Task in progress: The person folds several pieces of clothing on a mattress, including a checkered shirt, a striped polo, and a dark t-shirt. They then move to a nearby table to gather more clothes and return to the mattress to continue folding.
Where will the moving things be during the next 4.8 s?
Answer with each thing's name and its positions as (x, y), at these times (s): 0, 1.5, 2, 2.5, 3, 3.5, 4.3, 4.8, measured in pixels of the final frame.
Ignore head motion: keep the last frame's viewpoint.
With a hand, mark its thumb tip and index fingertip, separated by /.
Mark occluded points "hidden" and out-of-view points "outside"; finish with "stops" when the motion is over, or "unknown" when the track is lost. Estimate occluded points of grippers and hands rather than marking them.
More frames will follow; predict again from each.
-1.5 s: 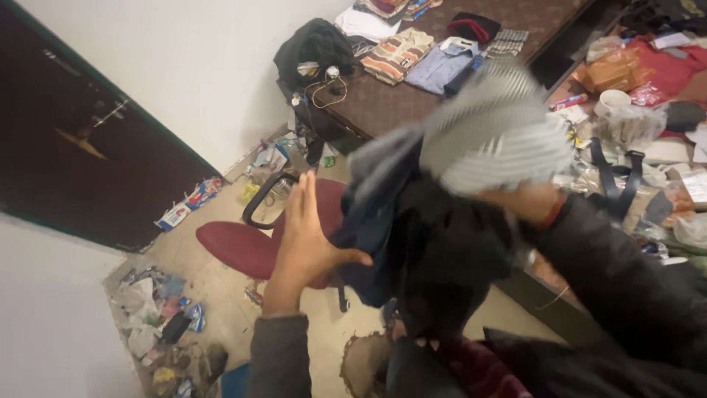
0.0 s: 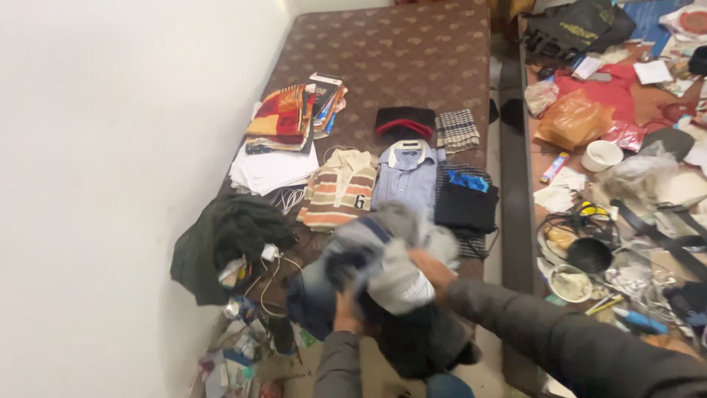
bundle of jeans and grey clothes: (381, 282) (364, 258) stops
black cap with red band: (405, 122) (405, 122) (405, 122) (405, 122) (396, 104) (380, 56) (388, 33) (388, 33)
folded checkered cloth: (456, 129) (456, 129) (456, 129) (456, 129) (456, 129) (456, 129) (456, 129) (427, 126)
folded black, blue and checked garments: (466, 205) (449, 185) (418, 167) stops
left hand: (375, 312)/(362, 282) (429, 180)/(417, 168) (431, 106)/(414, 88) (416, 89)/(397, 75) (398, 111)/(382, 112) (383, 75)/(370, 73) (407, 118)/(394, 111) (416, 126)/(401, 125)
right hand: (423, 287)/(402, 257) (453, 167)/(445, 152) (446, 91)/(434, 69) (428, 73)/(414, 56) (414, 101)/(400, 98) (396, 58)/(389, 55) (413, 114)/(400, 112) (422, 121)/(405, 123)

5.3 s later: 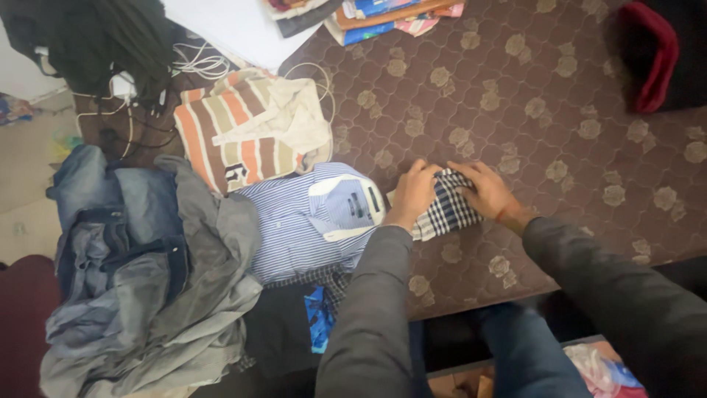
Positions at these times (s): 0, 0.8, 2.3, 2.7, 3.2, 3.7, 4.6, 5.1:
folded checkered cloth: (444, 205) (608, 163) hidden hidden (565, 151) stops
folded orange and brown striped polo: (254, 130) (254, 130) (237, 120) (319, 89) (465, 68) (451, 54) (500, 28) (500, 41)
thin beige cable: (317, 75) (317, 75) (317, 75) (317, 75) (317, 75) (317, 75) (374, 94) outside
left hand: (435, 180)/(441, 169) (577, 150)/(597, 132) (188, 124)/(154, 117) (258, 87)/(243, 80) (410, 58)/(395, 54) (406, 56)/(388, 55) (431, 82)/(433, 85) outside
right hand: (461, 191)/(451, 163) (632, 158)/(649, 122) (277, 98)/(281, 64) (359, 65)/(361, 40) (513, 44)/(527, 21) (456, 64)/(472, 34) (523, 9)/outside (477, 47)/(487, 37)

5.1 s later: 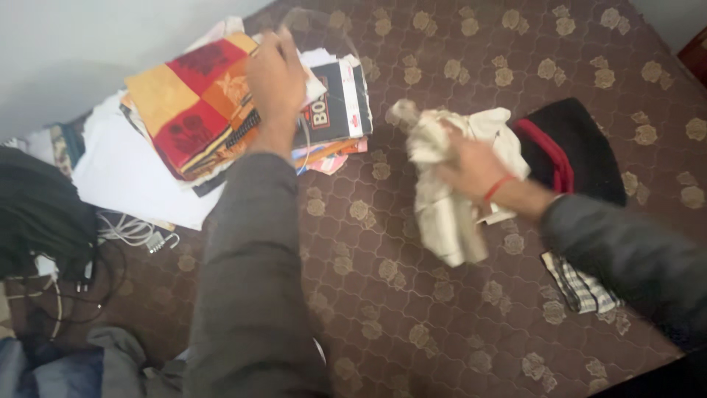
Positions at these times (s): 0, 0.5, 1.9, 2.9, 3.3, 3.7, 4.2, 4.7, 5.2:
folded orange and brown striped polo: (458, 177) (428, 185) (409, 207) stops
folded blue striped shirt: (236, 391) (236, 391) (236, 391) (267, 392) (278, 373) (345, 337) (440, 311) (429, 310) (429, 310)
thin beige cable: (304, 72) (366, 69) stops
left hand: (287, 25)/(285, 40) (382, 179)/(337, 148) (335, 204)/(306, 176) (233, 395)/(208, 394) (266, 365)/(218, 375) (304, 354)/(267, 337) (393, 325)/(373, 298) outside/(275, 384) outside
right hand: (434, 169)/(442, 152) (430, 222)/(419, 189) (382, 126)/(374, 100) (341, 347)/(352, 334) (339, 358)/(343, 345) (418, 318)/(419, 309) (514, 287)/(515, 279) (395, 345)/(390, 324) outside

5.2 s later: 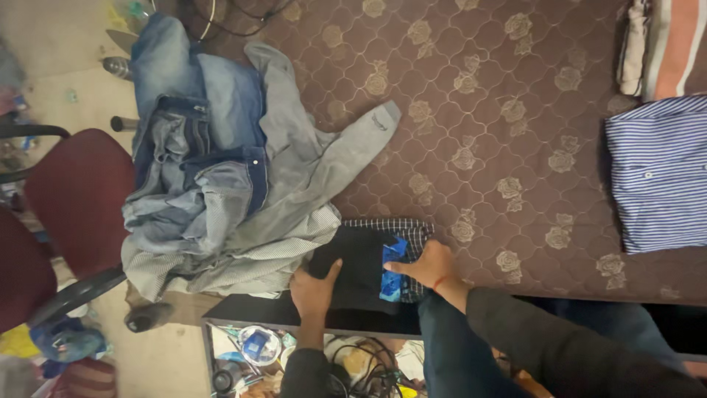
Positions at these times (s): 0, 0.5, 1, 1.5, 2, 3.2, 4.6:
folded black, blue and checked garments: (370, 263) (412, 257) (489, 290) outside outside hidden hidden
left hand: (339, 262)/(307, 258) (395, 254)/(356, 247) (431, 255)/(410, 237) outside outside (614, 124)/(660, 55) (239, 260)/(221, 229)
right hand: (392, 270)/(425, 266) (452, 252)/(452, 250) (468, 282)/(479, 273) outside outside (668, 127)/outside (240, 262)/(221, 228)

